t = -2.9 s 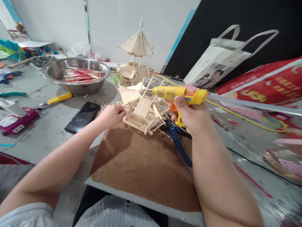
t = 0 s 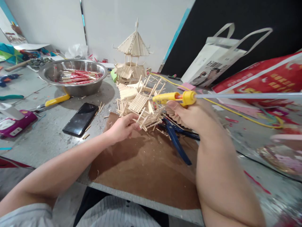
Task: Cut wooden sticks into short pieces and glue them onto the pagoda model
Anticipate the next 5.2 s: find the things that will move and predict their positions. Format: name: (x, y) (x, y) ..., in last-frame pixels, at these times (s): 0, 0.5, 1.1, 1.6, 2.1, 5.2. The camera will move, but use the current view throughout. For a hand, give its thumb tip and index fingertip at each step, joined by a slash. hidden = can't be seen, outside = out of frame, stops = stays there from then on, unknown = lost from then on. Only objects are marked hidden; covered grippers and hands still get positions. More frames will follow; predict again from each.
left hand: (139, 125)/(140, 122) (139, 124)/(138, 130) (138, 121)/(135, 127) (138, 121)/(134, 127) (138, 121)/(135, 127) (143, 114)/(141, 116)

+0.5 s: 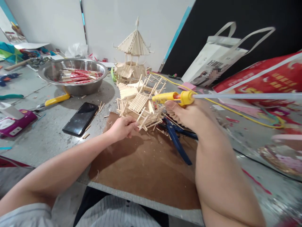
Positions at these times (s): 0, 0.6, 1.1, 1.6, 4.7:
left hand: (139, 124)/(138, 129) (138, 120)/(135, 127) (138, 121)/(134, 127) (138, 121)/(135, 127) (143, 113)/(141, 116)

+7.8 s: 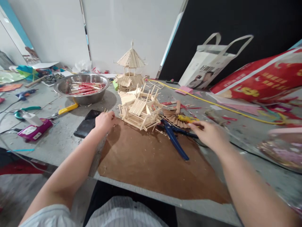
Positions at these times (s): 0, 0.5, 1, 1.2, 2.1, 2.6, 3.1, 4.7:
blue-handled cutters: (173, 135) (173, 135) (173, 135) (173, 135) (173, 135) (173, 135) (173, 132) (183, 128)
bunch of short wooden sticks: (106, 113) (106, 113) (108, 112) (110, 112) (114, 118) (116, 122) (113, 122) (116, 120)
left hand: (114, 119)/(114, 119) (109, 120)/(108, 121) (105, 114)/(103, 114) (107, 113)/(103, 111) (108, 114)/(108, 112) (113, 126)/(112, 124) (112, 123)/(111, 123) (114, 122)/(113, 122)
right hand: (188, 125)/(190, 126) (172, 143)/(171, 141) (170, 142)/(170, 142) (170, 142)/(169, 143) (170, 143)/(169, 143) (171, 143)/(169, 143) (170, 144)/(170, 142) (190, 139)/(184, 136)

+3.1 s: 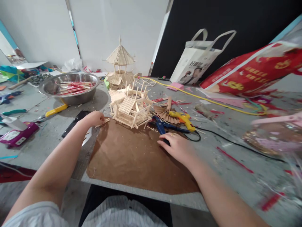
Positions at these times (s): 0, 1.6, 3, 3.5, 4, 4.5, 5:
blue-handled cutters: (162, 129) (172, 125) stops
red chopstick wrapper: hidden hidden hidden hidden (194, 88) (146, 134) (146, 134)
long wooden chopstick: hidden hidden hidden hidden (208, 84) (153, 131) (152, 131)
long wooden chopstick: hidden hidden hidden hidden (208, 85) (153, 132) (152, 133)
left hand: (103, 124)/(103, 124) (105, 122)/(104, 122) (129, 143)/(127, 141) (129, 143)/(127, 141) (129, 141)/(127, 140) (137, 141)/(134, 141) (137, 138)/(133, 141)
right hand: (160, 141)/(160, 139) (179, 134)/(174, 132) (149, 101)/(150, 102) unknown

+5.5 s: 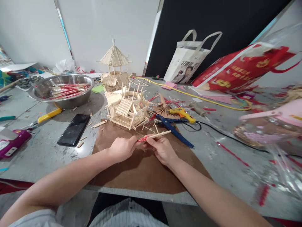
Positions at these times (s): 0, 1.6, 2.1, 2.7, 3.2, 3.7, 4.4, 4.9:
red chopstick wrapper: (143, 139) (153, 153) hidden hidden hidden hidden hidden hidden
long wooden chopstick: (155, 136) (172, 122) (152, 133) (142, 140) (159, 160) (177, 165) (147, 135) (145, 137)
long wooden chopstick: (155, 136) (172, 122) (152, 133) (147, 130) (146, 136) (137, 130) (157, 123) (157, 120)
left hand: (138, 143)/(133, 144) (144, 159)/(143, 162) (139, 144)/(139, 139) (133, 139)/(133, 142) (133, 140)/(134, 141) (117, 117)/(118, 122) (103, 124)/(101, 124) (100, 124)/(100, 124)
right hand: (148, 138)/(146, 136) (202, 117)/(193, 118) (168, 125)/(161, 125) (163, 127)/(159, 129) (162, 130)/(160, 136) (159, 133)/(161, 138) (165, 125)/(162, 125) (163, 125)/(161, 127)

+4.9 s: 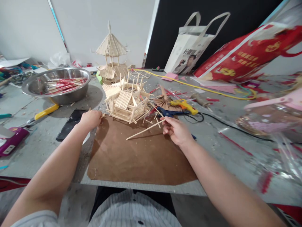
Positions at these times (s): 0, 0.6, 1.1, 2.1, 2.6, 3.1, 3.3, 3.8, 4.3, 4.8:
long wooden chopstick: (146, 130) (140, 137) (138, 139) (167, 117) (159, 112) (136, 119) (135, 118) (148, 119) (137, 109) (139, 110)
short wooden stick piece: hidden (138, 137) (138, 136) (144, 130) (147, 127) (140, 131) (138, 130) (140, 135) (133, 127) (134, 128)
left hand: (99, 119)/(99, 119) (137, 139)/(135, 141) (143, 142)/(139, 143) (137, 134)/(134, 138) (137, 136)/(135, 138) (142, 135)/(141, 139) (139, 133)/(136, 138) (141, 137)/(138, 143) (135, 130)/(133, 134) (135, 131)/(134, 135)
right hand: (164, 117)/(161, 119) (156, 124)/(154, 126) (152, 130)/(149, 119) (156, 126)/(155, 125) (146, 135)/(145, 135) (140, 139)/(137, 139) (141, 138)/(138, 136) (140, 141)/(139, 143) (136, 172)/(124, 151) (145, 140)/(141, 127)

